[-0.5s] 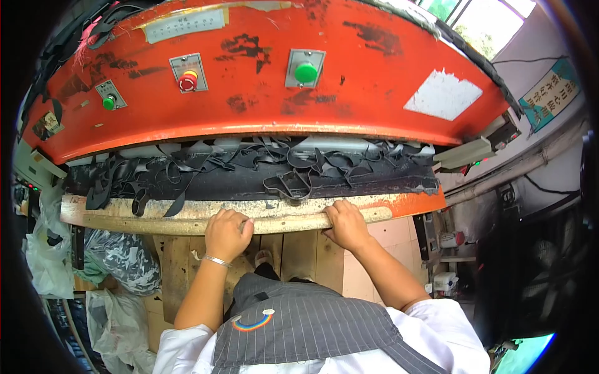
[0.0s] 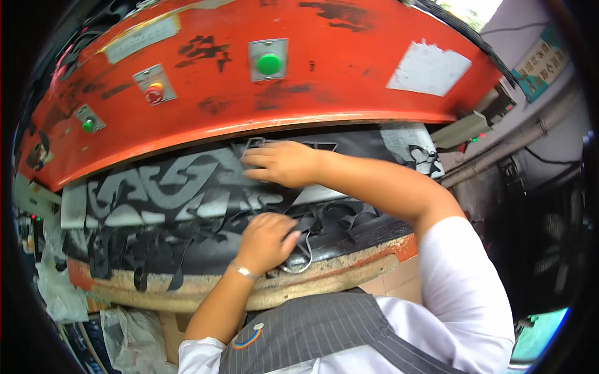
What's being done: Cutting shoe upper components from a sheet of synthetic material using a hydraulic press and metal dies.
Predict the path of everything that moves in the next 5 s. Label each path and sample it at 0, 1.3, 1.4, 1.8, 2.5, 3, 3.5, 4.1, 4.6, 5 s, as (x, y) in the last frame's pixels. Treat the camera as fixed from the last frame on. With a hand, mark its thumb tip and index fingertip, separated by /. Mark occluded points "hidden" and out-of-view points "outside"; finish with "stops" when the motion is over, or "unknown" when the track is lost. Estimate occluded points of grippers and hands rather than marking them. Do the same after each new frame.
large arch-shaped metal cutting die: (290, 150) (325, 136) (325, 135) (324, 135) (318, 154) hidden hidden (331, 177) (312, 265) (287, 290)
sliding press table with wooden handle: (248, 238) (248, 238) (248, 238) (248, 238) (248, 238) (248, 238) (230, 207) (228, 220) stops
bunch of black cut shoe pieces: hidden hidden hidden hidden hidden hidden hidden hidden (313, 276) (269, 298)
left hand: (296, 235)/(292, 224) (257, 165)/(254, 159) (258, 164)/(256, 159) (260, 164)/(260, 159) (138, 154)/(132, 148) (93, 163)/(80, 154) (264, 275)/(255, 272) (307, 284)/(302, 280) (295, 230)/(320, 242) (280, 315)/(290, 292)
right hand: (268, 179)/(250, 172) (358, 161)/(358, 138) (362, 171)/(361, 145) (365, 171)/(363, 146) (352, 167)/(364, 142) (279, 175)/(294, 166) (322, 272)/(323, 255) (358, 201)/(366, 162) (352, 256)/(343, 249) (303, 336)/(287, 309)

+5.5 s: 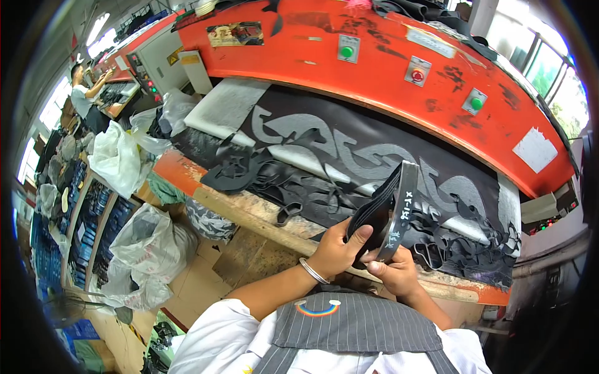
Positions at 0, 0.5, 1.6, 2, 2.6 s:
large arch-shaped metal cutting die: (395, 213) (368, 239) (340, 229) (334, 231) hidden
bunch of black cut shoe pieces: (373, 215) (291, 233) (227, 175) (189, 164) (152, 365)
stack of black shoe upper pieces: (234, 171) (234, 171) (229, 178) (189, 167) (156, 368)
left hand: (370, 228)/(372, 224) (285, 240)/(291, 230) (246, 196)/(237, 172) (180, 172)/(179, 172) outside/(145, 369)
right hand: (368, 267)/(365, 258) (381, 298)/(366, 284) (341, 254)/(353, 247) (339, 257)/(348, 247) (378, 246)/(382, 233)

